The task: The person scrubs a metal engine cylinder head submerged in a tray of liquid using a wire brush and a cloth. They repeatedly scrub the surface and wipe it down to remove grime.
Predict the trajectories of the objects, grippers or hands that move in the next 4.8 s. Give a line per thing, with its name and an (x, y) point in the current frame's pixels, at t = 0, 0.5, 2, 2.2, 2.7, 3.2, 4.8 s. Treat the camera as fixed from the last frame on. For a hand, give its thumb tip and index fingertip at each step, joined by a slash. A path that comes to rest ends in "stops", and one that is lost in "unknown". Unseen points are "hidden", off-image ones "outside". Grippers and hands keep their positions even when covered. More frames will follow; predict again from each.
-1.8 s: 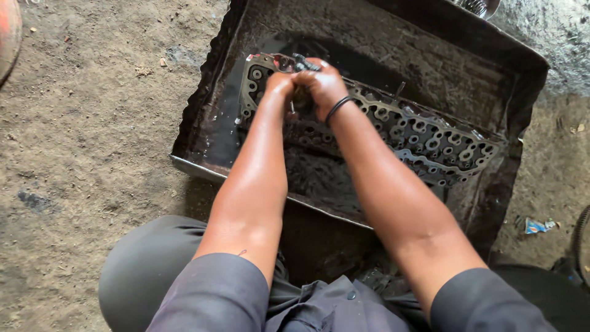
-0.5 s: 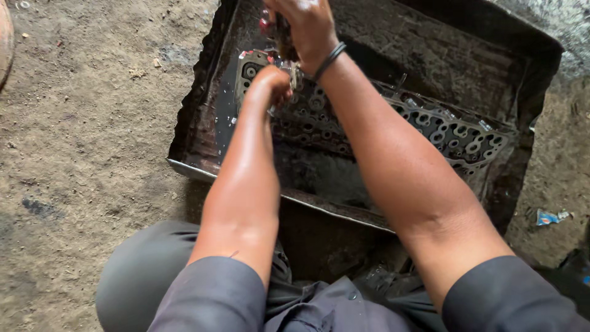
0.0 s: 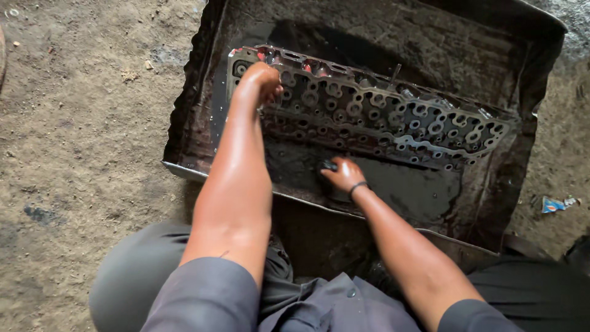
wire bottle brush: hidden hidden (264, 80) (259, 80) (257, 79) (254, 94) (260, 89)
dark wet cloth: (330, 167) (345, 172) (349, 171) (350, 170) (345, 174) (346, 166) (267, 48)
left hand: (278, 82)/(279, 89) (271, 83)/(270, 88) (259, 102)/(264, 111) (255, 93)/(260, 102) (255, 87)/(262, 95) (256, 76)/(262, 85) (262, 68)/(265, 72)
right hand: (324, 172)/(332, 162) (340, 184)/(348, 164) (346, 178)/(352, 166) (346, 179)/(357, 164) (345, 182)/(353, 165) (341, 173)/(353, 161) (260, 10)/(262, 17)

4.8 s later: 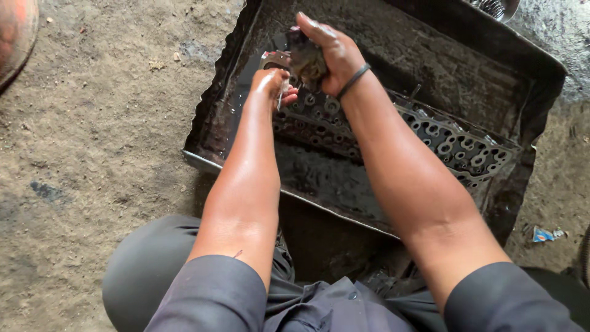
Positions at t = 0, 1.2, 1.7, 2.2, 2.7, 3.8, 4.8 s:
dark wet cloth: (306, 57) hidden (298, 51) (314, 131) (338, 181) (343, 192) (297, 43)
left hand: (285, 74)/(287, 79) (291, 68)/(284, 79) (289, 72)/(282, 74) (291, 76)/(285, 71) (279, 79)/(279, 72) (276, 73)/(281, 66) (283, 69)/(280, 73)

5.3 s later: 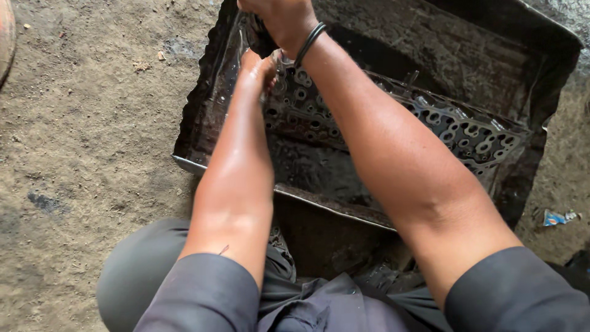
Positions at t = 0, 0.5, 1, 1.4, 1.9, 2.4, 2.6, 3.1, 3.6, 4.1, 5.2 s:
wire bottle brush: hidden hidden (268, 72) (290, 85) (384, 120) (362, 158) (337, 168) (345, 167) (354, 165) (362, 164) (404, 143)
dark wet cloth: (281, 39) (277, 34) (353, 173) (365, 160) (368, 163) (377, 180) (372, 191) (365, 191) (368, 194) (369, 188) (389, 147)
left hand: (280, 51)/(274, 69) (279, 62)/(273, 69) (267, 81)/(268, 85) (294, 102)/(295, 108) (360, 133)/(359, 124) (345, 155)/(343, 147) (334, 168)/(332, 163) (336, 176)/(336, 166) (321, 181)/(317, 181) (349, 166)/(346, 160) (398, 153)/(392, 150)

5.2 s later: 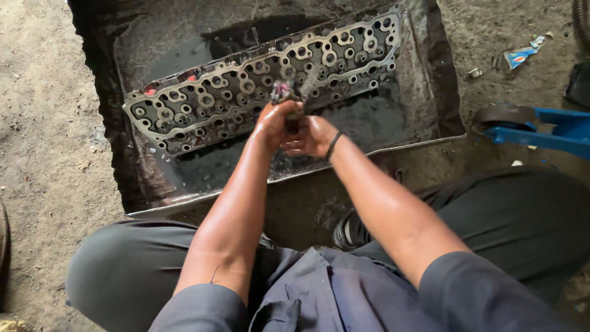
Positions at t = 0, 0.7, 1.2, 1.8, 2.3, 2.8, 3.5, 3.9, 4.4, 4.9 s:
wire bottle brush: (309, 85) (313, 104) (308, 124) (305, 122) hidden hidden hidden hidden (305, 134) (309, 125)
dark wet cloth: (287, 104) (272, 87) (287, 76) (300, 63) (305, 72) (300, 69) (305, 73) (301, 59) (293, 89) (289, 98)
left hand: (298, 104)/(294, 104) (281, 83)/(279, 80) (303, 81)/(293, 69) (318, 60)/(313, 59) (314, 81)/(299, 61) (306, 77)/(290, 56) (317, 74)/(306, 65) (314, 62)/(302, 55) (276, 69)/(287, 73) (270, 78)/(286, 80)
right hand: (297, 117)/(291, 126) (303, 129)/(301, 138) (310, 138)/(310, 143) (306, 127)/(308, 130) (298, 133)/(301, 138) (297, 131)/(300, 136) (310, 132)/(312, 130) (304, 129)/(306, 133) (307, 137)/(310, 141) (314, 131)/(310, 132)

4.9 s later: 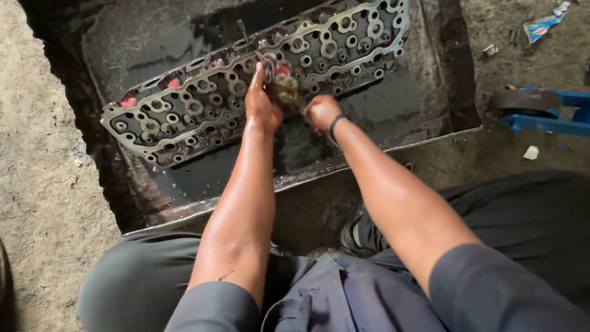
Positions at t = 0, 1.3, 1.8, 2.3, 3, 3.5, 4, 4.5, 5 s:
wire bottle brush: (304, 111) (303, 99) (303, 100) (303, 101) (299, 98) (302, 101) (302, 109) hidden hidden
dark wet cloth: (281, 85) (287, 139) (300, 99) (285, 70) (297, 39) (301, 37) (298, 34) (302, 42) (303, 37)
left hand: (258, 64)/(276, 64) (295, 145)/(293, 142) (309, 103)/(307, 86) (295, 79)/(284, 61) (307, 48)/(294, 20) (307, 47)/(292, 14) (318, 35)/(301, 24) (315, 44)/(306, 25) (317, 44)/(303, 24)
right hand: (311, 117)/(306, 119) (308, 119)/(314, 113) (313, 115)/(317, 111) (316, 119)/(316, 116) (305, 119)/(307, 117) (309, 114)/(310, 112) (309, 122)/(308, 121) (301, 115)/(300, 114) (306, 117)/(304, 114)

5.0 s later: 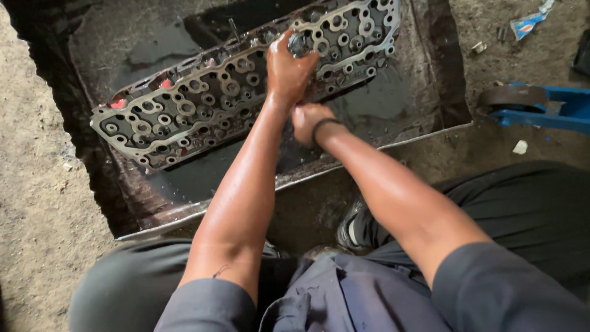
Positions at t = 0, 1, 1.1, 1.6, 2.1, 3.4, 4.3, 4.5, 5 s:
wire bottle brush: hidden hidden (309, 111) (314, 132) (298, 128) hidden hidden hidden hidden
dark wet cloth: (299, 47) (289, 90) (286, 120) (274, 147) (282, 150) (262, 79) (255, 67) (257, 67) (260, 64)
left hand: (312, 55)/(299, 34) (300, 93)/(293, 89) (292, 123)/(287, 119) (291, 148)/(286, 139) (281, 146)/(281, 137) (271, 86)/(255, 62) (265, 70)/(248, 46) (269, 72)/(249, 49) (272, 67)/(256, 47)
right hand: (298, 125)/(296, 122) (312, 118)/(306, 113) (321, 124)/(315, 116) (334, 145)/(327, 137) (321, 145)/(314, 136) (265, 120)/(267, 119) (265, 141)/(267, 137) (269, 130)/(275, 131) (256, 144)/(262, 135)

